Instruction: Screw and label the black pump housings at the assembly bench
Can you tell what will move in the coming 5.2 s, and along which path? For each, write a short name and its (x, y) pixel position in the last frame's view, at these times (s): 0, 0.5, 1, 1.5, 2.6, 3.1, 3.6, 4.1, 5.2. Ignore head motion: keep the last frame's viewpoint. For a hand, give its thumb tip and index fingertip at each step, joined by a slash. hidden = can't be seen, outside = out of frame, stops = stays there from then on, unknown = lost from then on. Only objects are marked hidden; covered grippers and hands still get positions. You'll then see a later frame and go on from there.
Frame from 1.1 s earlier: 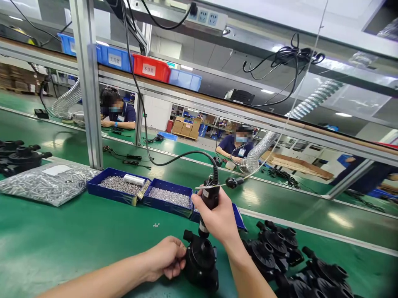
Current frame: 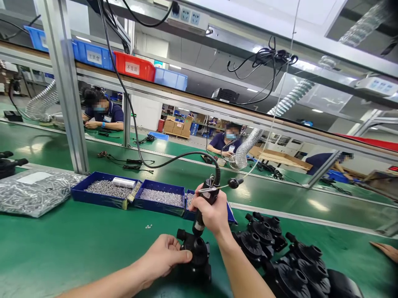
black electric screwdriver: (206, 203) (204, 212) (200, 211) (197, 212) (211, 211) (207, 209) (228, 198) (233, 189) (194, 187)
black pump housing: (196, 257) (191, 257) (190, 255) (190, 256) (188, 238) (188, 239) (194, 243) (188, 230) (194, 232)
left hand: (197, 253)/(177, 254) (195, 250)/(181, 252) (194, 251)/(181, 252) (196, 258)/(189, 236) (189, 257)/(184, 221) (189, 256)/(184, 221) (188, 261)/(188, 231) (185, 252)/(179, 213) (120, 182)/(117, 176)
right hand: (193, 198)/(195, 195) (194, 200)/(199, 197) (187, 201)/(192, 198) (187, 207)/(191, 199) (203, 206)/(207, 199) (199, 216)/(201, 205) (229, 184)/(234, 181) (232, 175)/(235, 177) (203, 230)/(203, 229)

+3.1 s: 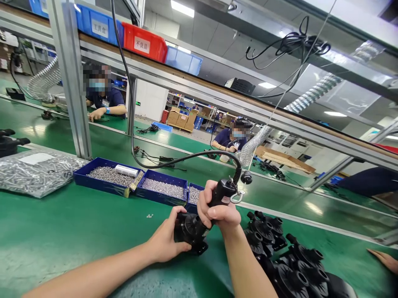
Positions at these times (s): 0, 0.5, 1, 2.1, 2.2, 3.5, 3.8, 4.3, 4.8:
black electric screwdriver: (215, 205) (236, 196) (239, 186) (197, 181) stops
black pump housing: (190, 233) (194, 235) (189, 221) (195, 225) (191, 229) (196, 222) stops
curled sheet of silver labels: (126, 171) (126, 171) (126, 171) (127, 167) (128, 173) (191, 257) (188, 254) (186, 250) (186, 250)
left hand: (189, 249)/(186, 214) (187, 252)/(189, 224) (184, 243)/(181, 205) (123, 170)/(119, 164) (123, 170)/(120, 165) (190, 255)/(179, 254) (188, 250)/(174, 258) (185, 247)/(175, 256) (185, 249)/(176, 257)
right hand: (207, 212)/(209, 200) (240, 181)/(244, 178) (241, 172)/(244, 174) (206, 225)/(206, 224) (197, 228)/(197, 224) (192, 253)/(192, 243) (197, 245)/(195, 237) (197, 246)/(197, 238) (196, 248)/(196, 243)

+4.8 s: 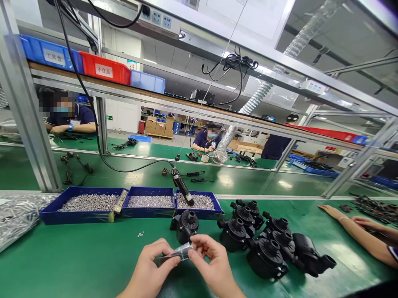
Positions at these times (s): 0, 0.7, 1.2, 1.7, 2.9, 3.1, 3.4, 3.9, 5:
black pump housing: (186, 226) (186, 226) (186, 226) (177, 234) (170, 232) (170, 232) (170, 232) (170, 232) (188, 242)
curled sheet of silver labels: (176, 253) (175, 255) (166, 263) outside outside outside outside outside hidden
small silver label: hidden hidden (192, 245) (194, 203) (175, 247) (174, 247) (175, 246) (175, 247) hidden
left hand: (179, 255)/(172, 266) (180, 254)/(173, 266) (175, 253)/(166, 257) (169, 255)/(170, 215) (175, 251)/(168, 214) (175, 252)/(168, 214) (174, 252)/(168, 214) (176, 250)/(169, 213) (170, 257)/(172, 228)
right hand: (189, 250)/(189, 246) (189, 248)/(188, 247) (199, 247)/(197, 249) (179, 247)/(193, 206) (178, 239)/(183, 250) (178, 238)/(182, 249) (179, 238)/(183, 248) (178, 237)/(182, 249) (179, 271)/(193, 235)

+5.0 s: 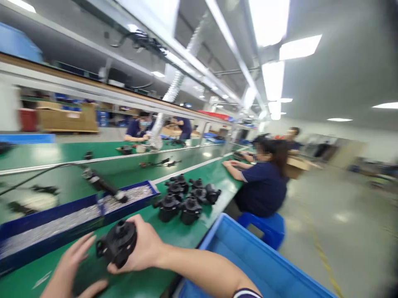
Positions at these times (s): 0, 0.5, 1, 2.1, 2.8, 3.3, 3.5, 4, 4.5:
black pump housing: (118, 243) (240, 263) (218, 246) stops
curled sheet of silver labels: hidden hidden (123, 261) (97, 267) (96, 275) (95, 274) (94, 274) (88, 279) (82, 291)
right hand: (112, 277)/(127, 231) (239, 272)/(245, 259) unknown

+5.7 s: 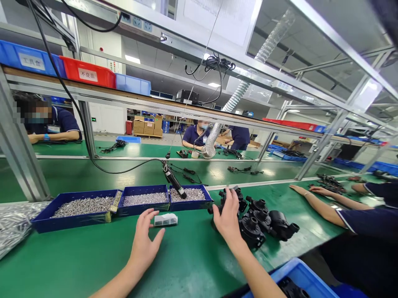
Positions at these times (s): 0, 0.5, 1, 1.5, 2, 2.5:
black pump housing: (221, 218) (184, 265) (175, 244) stops
left hand: (161, 226)/(158, 214) (182, 281)/(182, 239) (181, 264)/(171, 224) stops
right hand: (216, 203)/(224, 188) (186, 234)/(196, 197) (187, 248)/(189, 225) (183, 251)/(190, 227) stops

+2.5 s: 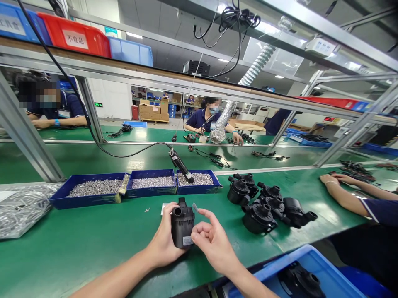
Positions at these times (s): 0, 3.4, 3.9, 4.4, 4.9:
black pump housing: (183, 226) hidden outside stops
black pump housing: (258, 219) (182, 232) (183, 231) (183, 230) (185, 233)
small silver label: (195, 207) (193, 225) (187, 248) (188, 245) (189, 249)
left hand: (189, 243)/(179, 206) (189, 254)/(181, 212) (194, 255)/(182, 211) (192, 253)/(182, 212) (192, 255)/(185, 215)
right hand: (191, 232)/(197, 213) (196, 223)/(198, 229) (190, 239)/(196, 251) (189, 236)/(194, 248) (188, 250)/(195, 227)

